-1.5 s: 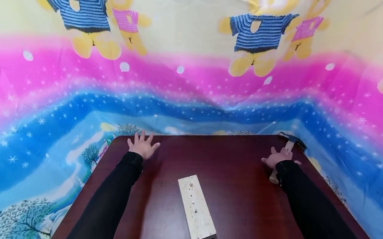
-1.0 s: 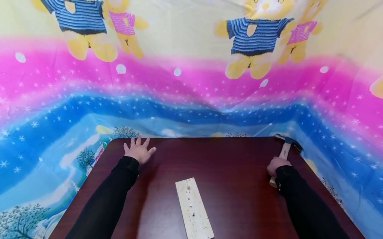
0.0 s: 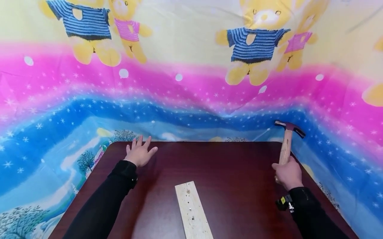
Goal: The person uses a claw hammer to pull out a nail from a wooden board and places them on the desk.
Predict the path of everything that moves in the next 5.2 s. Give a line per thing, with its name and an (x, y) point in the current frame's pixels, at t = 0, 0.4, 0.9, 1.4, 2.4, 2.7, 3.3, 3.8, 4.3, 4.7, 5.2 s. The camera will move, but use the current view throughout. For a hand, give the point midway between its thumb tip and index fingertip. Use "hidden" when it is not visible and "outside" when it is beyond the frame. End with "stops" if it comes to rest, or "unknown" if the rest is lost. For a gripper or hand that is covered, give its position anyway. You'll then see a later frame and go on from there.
claw hammer with wooden handle: (285, 150) (271, 135) (246, 142) (226, 159) (215, 166) (218, 150) (223, 149) (230, 154) (237, 156) (244, 158) (262, 161)
left hand: (154, 143) (155, 141) (165, 135) (179, 139) (186, 149) (178, 142) (179, 142) (184, 146) (189, 151) (196, 158) (190, 157)
right hand: (281, 162) (278, 158) (265, 164) (252, 175) (243, 173) (249, 172) (253, 156) (256, 151) (269, 142) (273, 146) (288, 144)

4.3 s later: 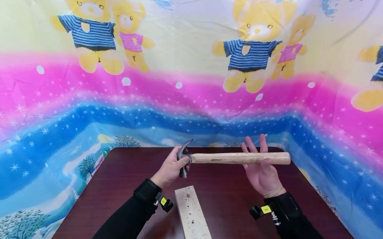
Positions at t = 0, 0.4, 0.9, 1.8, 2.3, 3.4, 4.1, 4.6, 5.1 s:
claw hammer with wooden handle: (233, 158) (240, 159) (257, 162) (283, 162) (276, 170) (224, 176) (197, 174) (179, 180) (171, 181)
light wooden board: (193, 215) (193, 215) (193, 215) (198, 214) (203, 208) (206, 204) (208, 208) (208, 211) (208, 213)
left hand: (188, 155) (195, 162) (189, 161) (189, 196) (195, 198) (198, 200) (199, 199) (198, 205) (200, 206)
right hand: (265, 145) (268, 148) (281, 147) (299, 150) (286, 152) (212, 168) (187, 181) (172, 189) (164, 191)

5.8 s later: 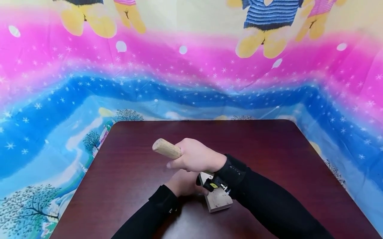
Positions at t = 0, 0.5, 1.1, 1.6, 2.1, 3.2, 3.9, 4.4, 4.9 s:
claw hammer with wooden handle: (184, 157) (182, 158) (202, 154) (226, 149) (231, 149) (298, 144) (307, 146) (301, 148) (296, 148)
light wooden board: (215, 193) (215, 193) (215, 187) (215, 182) (215, 181) (215, 180) (218, 183) stops
thin metal nail: hidden hidden (212, 180) (215, 175) (217, 173) (232, 162) (235, 167) (233, 171) (231, 169)
left hand: (208, 181) (208, 184) (207, 175) (206, 175) (206, 176) (205, 176) (207, 155) (232, 169) (232, 174)
right hand: (174, 168) (174, 168) (186, 159) (209, 144) (222, 142) (327, 130) (339, 133) (329, 134) (323, 135)

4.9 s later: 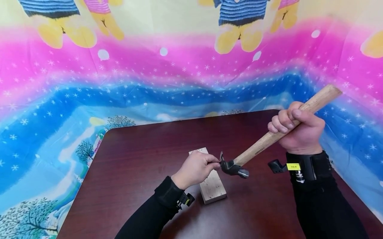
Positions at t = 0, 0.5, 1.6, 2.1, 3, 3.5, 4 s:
claw hammer with wooden handle: (274, 135) (274, 138) (272, 139) (269, 141) (265, 144) (267, 144) (271, 144)
thin metal nail: (218, 162) (203, 147) (143, 156) (127, 201) (125, 212) (126, 209) (126, 209)
left hand: (221, 166) (205, 150) (146, 163) (126, 203) (129, 211) (133, 180) (151, 142)
right hand: (296, 120) (296, 123) (292, 124) (289, 126) (282, 129) (283, 129) (288, 130)

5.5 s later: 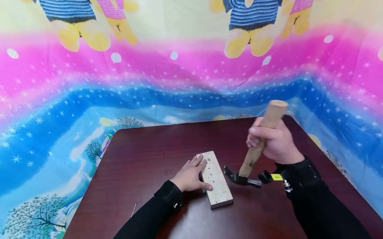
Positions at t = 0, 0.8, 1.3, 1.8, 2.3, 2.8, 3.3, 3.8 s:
claw hammer with wooden handle: (257, 148) (186, 147) (169, 146) (186, 143) (199, 144) (210, 143) (224, 141) (225, 141)
light wooden board: (215, 179) (214, 183) (212, 187) (212, 183) (211, 181) stops
thin metal nail: (211, 173) hidden hidden hidden (204, 172) (206, 172) (208, 170) (208, 169)
right hand: (252, 133) (174, 153) (159, 154) (167, 147) (181, 143) (197, 136) (212, 132) (218, 131)

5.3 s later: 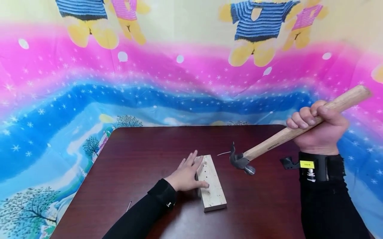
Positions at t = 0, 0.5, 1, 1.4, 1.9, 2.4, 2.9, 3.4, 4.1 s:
claw hammer with wooden handle: (290, 132) (281, 135) (274, 136) (271, 137) (265, 137) (270, 142) (276, 147) (272, 149) (267, 153)
thin metal nail: (224, 153) (219, 159) (218, 159) (216, 160) (211, 161) (192, 128) (134, 163) (114, 192) hidden
left hand: (206, 169) (217, 157) (220, 162) (216, 163) (207, 162) (191, 134) (137, 166) (112, 197) (109, 202)
right hand: (317, 113) (302, 117) (294, 119) (290, 120) (279, 121) unknown

